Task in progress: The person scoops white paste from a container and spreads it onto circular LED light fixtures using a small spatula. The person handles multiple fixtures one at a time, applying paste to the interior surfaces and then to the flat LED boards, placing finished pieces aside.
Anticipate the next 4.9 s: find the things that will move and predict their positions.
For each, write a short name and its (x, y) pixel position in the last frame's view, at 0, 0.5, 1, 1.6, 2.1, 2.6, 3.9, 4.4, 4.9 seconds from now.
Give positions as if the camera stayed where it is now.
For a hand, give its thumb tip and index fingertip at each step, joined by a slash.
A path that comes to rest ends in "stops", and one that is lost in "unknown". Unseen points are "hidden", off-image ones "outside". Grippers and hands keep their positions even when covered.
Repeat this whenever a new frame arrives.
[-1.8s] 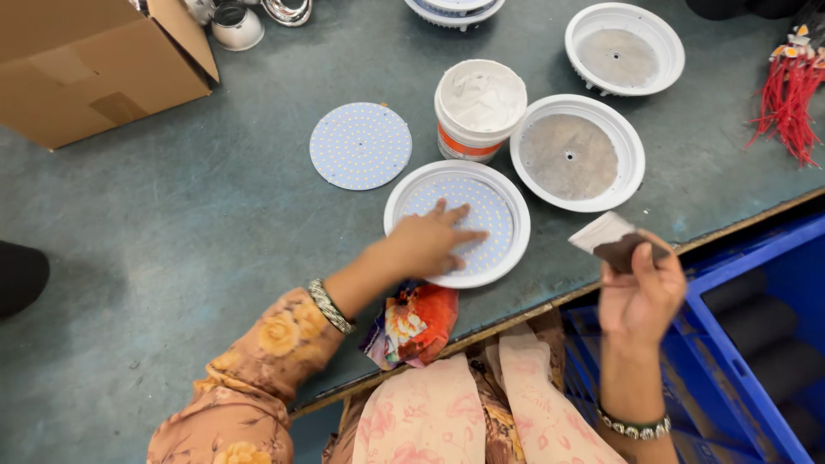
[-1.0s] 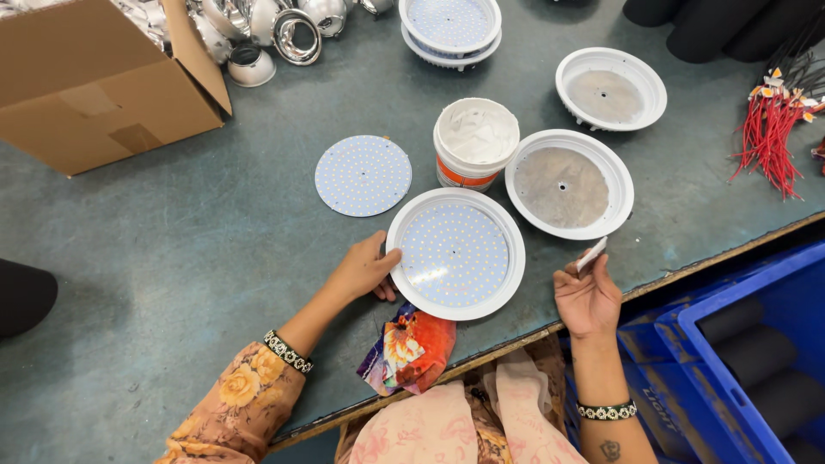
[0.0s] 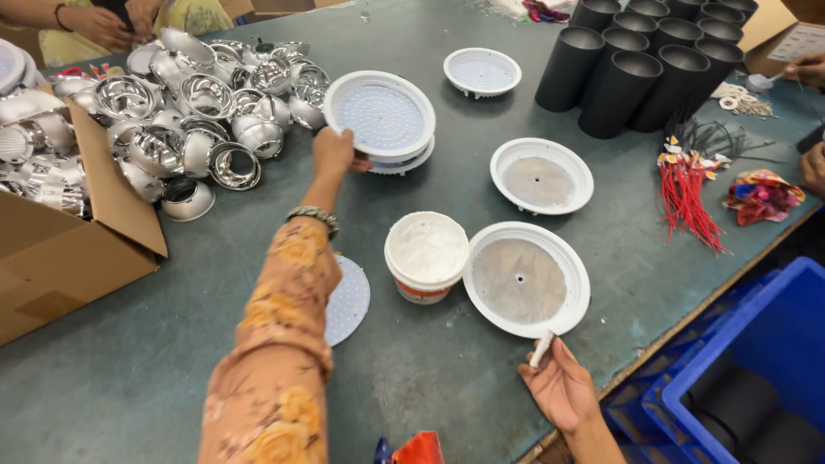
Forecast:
white round fixture with LED board: (379, 115) (395, 113) (386, 137) stops
white round fixture housing: (525, 278) (525, 278) (520, 304) (457, 362) (468, 390) (470, 394) (479, 389) stops
small flat metal spatula: (541, 349) (539, 356) (561, 359) (504, 368) (433, 377) (465, 382) (407, 234) (428, 234) (442, 234)
left hand: (348, 132)/(358, 143) (391, 113)/(375, 99) (486, 375)/(496, 364) (385, 349)/(377, 332) (396, 370)/(394, 350) (392, 367)/(392, 352) (409, 373)/(399, 353) (407, 373)/(399, 353) (395, 363)/(400, 349)
right hand: (561, 342)/(551, 338) (559, 349)/(547, 342) (583, 366)/(571, 357) (527, 373)/(527, 361) (460, 400)/(432, 383) (489, 421)/(464, 395) (418, 241)/(411, 240) (441, 234)/(427, 223) (459, 236)/(451, 226)

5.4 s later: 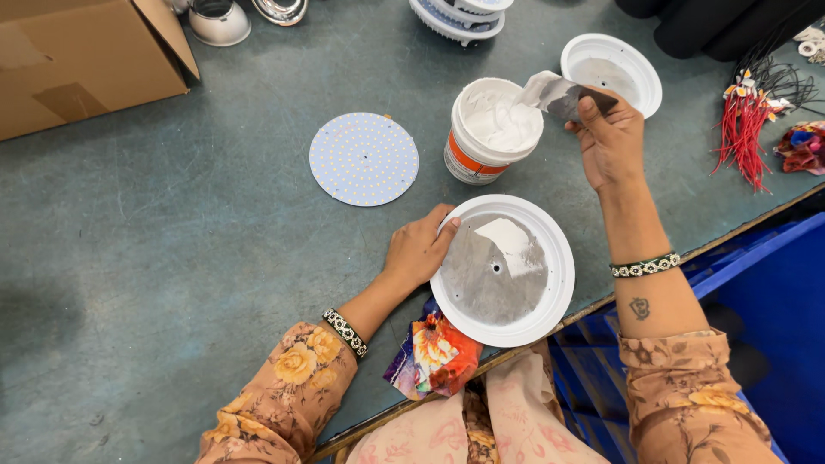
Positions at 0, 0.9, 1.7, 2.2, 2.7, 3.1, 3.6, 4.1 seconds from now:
small flat metal spatula: (565, 97) (497, 233) (497, 233) (510, 244) (523, 248) (526, 281) (512, 242) (507, 304)
right hand: (586, 99)/(579, 90) (528, 248)/(507, 239) (522, 247)/(505, 234) (539, 260)/(514, 248) (552, 265)/(526, 252) (546, 310)/(524, 288) (533, 256)/(518, 245) (536, 326)/(515, 305)

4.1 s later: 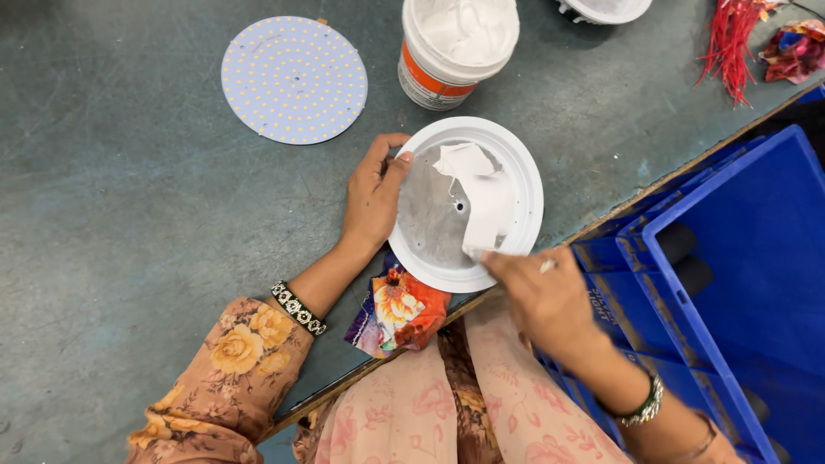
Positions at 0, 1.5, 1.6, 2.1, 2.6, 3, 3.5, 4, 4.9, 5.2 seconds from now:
small flat metal spatula: (480, 254) (471, 146) (458, 144) (436, 161) (408, 239) (467, 255) (441, 161) (439, 163) (443, 220) (439, 239)
right hand: (511, 276)/(488, 255) (484, 157)/(476, 146) (475, 155)/(465, 143) (451, 174)/(445, 164) (433, 260)/(406, 241) (506, 279)/(473, 269) (456, 175)/(445, 163) (472, 177)/(450, 170) (469, 248)/(447, 230) (467, 254)/(446, 238)

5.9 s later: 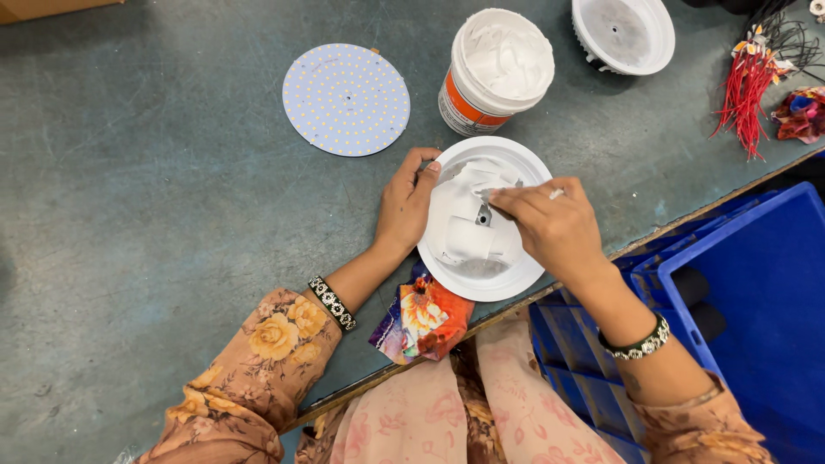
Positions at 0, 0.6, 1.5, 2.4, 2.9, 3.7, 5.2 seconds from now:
white round fixture housing: (486, 218) (488, 221) (509, 238) (500, 239) (501, 237) (497, 231) (498, 225)
small flat metal spatula: (486, 196) (505, 263) (545, 216) (542, 254) (532, 256) (589, 253) (600, 105)
round LED board with metal back: (346, 99) (346, 99) (346, 99) (346, 99) (346, 99) (346, 99) (356, 164)
left hand: (434, 163)/(439, 157) (432, 168)/(437, 164) (478, 190)/(470, 197) (458, 195)/(453, 179) (460, 194)/(455, 178) (464, 189)/(453, 177) (279, 140)/(320, 136)
right hand: (508, 206)/(495, 198) (545, 276)/(521, 263) (555, 228)/(548, 213) (556, 267)/(545, 250) (555, 266)/(539, 256) (592, 253)/(590, 243) (612, 102)/(608, 87)

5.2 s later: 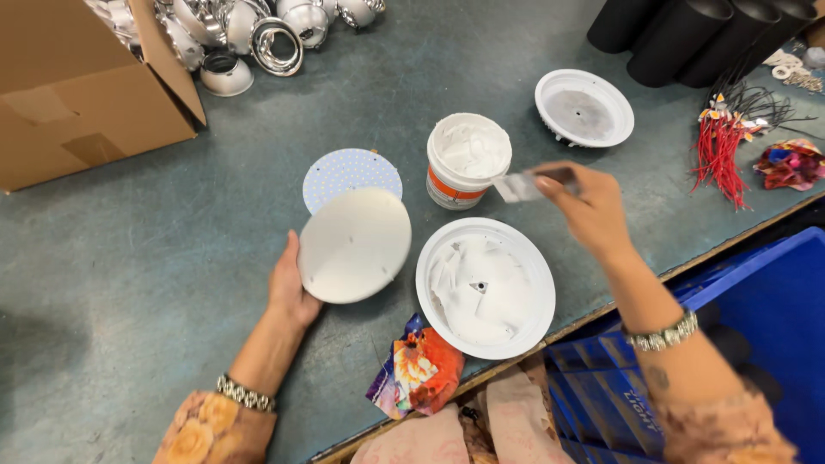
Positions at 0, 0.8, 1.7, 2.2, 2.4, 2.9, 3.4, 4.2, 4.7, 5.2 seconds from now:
small flat metal spatula: (531, 184) (473, 139) (410, 228) (387, 245) (392, 244) (398, 249) (403, 253) (398, 267) (412, 265) (410, 267)
round LED board with metal back: (355, 245) (360, 255) (395, 235) (395, 226) (398, 228) (404, 235) (399, 235) (392, 235) stops
left hand: (290, 231)/(324, 225) (294, 234)/(330, 231) (334, 216)/(371, 211) (337, 222)/(375, 212) (339, 224)/(378, 213) (347, 227)/(386, 215) (346, 227)/(386, 213) (338, 223)/(385, 207) (336, 221)/(384, 207) (331, 218)/(381, 205)
right hand: (538, 182)/(536, 170) (469, 142)/(466, 134) (446, 242)/(420, 233) (409, 266)/(393, 253) (412, 262)/(396, 250) (425, 264)/(405, 253) (436, 272)/(412, 259) (435, 286)/(405, 272) (452, 276)/(423, 267) (440, 282)/(418, 272)

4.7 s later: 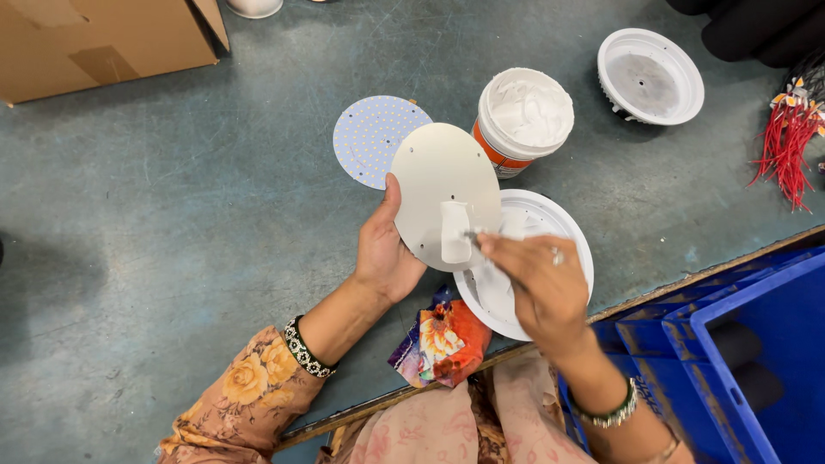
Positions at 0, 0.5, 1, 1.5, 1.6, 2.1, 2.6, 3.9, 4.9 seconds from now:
small flat metal spatula: (473, 238) (468, 240) (472, 262) (577, 308) (560, 312) (471, 315) (537, 285) (449, 253) (470, 202)
round LED board with metal back: (446, 197) (444, 199) (442, 200) (484, 245) (490, 249) (494, 249) (520, 254) (475, 244) (477, 248)
left hand: (387, 177)/(439, 166) (382, 174)/(436, 164) (380, 176)/(435, 168) (421, 211)/(480, 215) (425, 211)/(481, 215) (428, 214)/(486, 224) (454, 215)/(522, 228) (421, 209)/(480, 216) (436, 221)/(485, 212)
right hand: (517, 256)/(488, 244) (500, 260)/(478, 247) (514, 283)/(483, 268) (551, 355)/(541, 347) (546, 354)/(531, 350) (463, 357)/(449, 354) (528, 332)/(532, 312) (475, 300)/(448, 273) (500, 230)/(491, 207)

